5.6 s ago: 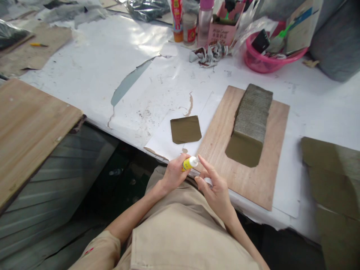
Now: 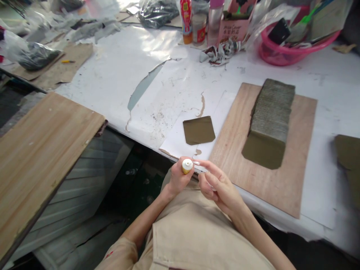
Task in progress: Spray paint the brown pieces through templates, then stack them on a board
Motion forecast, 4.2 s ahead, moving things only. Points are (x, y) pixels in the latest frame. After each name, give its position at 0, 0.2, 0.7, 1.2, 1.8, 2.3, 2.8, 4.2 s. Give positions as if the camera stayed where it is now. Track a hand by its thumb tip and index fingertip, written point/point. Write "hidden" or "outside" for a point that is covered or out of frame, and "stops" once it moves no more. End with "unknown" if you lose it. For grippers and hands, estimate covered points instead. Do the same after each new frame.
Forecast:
yellow glue tube with white top: (187, 167) (189, 166) (192, 165) (193, 164) (192, 164) (191, 165) (192, 168) (198, 171)
left hand: (192, 166)/(191, 163) (193, 167)/(192, 163) (193, 168)/(193, 163) (193, 168)/(193, 163) (193, 168)/(193, 162) (193, 167)/(193, 163) (196, 168)/(194, 166) (200, 172)/(200, 167)
right hand: (205, 170)/(193, 162) (203, 175)/(199, 159) (201, 176)/(204, 155) (200, 174)/(204, 154) (201, 175)/(202, 155) (214, 173)/(208, 157) (217, 169)/(205, 161) (215, 171)/(206, 165)

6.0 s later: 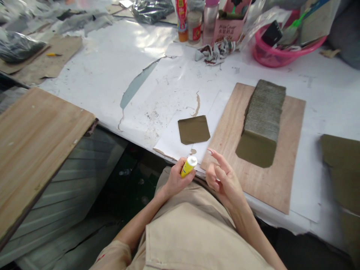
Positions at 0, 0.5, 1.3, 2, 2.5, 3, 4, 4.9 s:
yellow glue tube with white top: (188, 167) (202, 167) (223, 170) (226, 168) (223, 163) (229, 161) stops
left hand: (193, 170)/(190, 168) (208, 173)/(206, 170) (229, 176)/(225, 157) (231, 171)/(230, 154) (228, 169)/(227, 157) (226, 167)/(222, 158) (223, 164)/(230, 160) (222, 165)/(234, 160)
right hand: (214, 165)/(209, 151) (230, 150)/(233, 139) (258, 148)/(250, 139) (254, 146)/(251, 139) (252, 149)/(249, 143) (251, 153)/(247, 148) (255, 156)/(252, 151) (254, 159)/(251, 153)

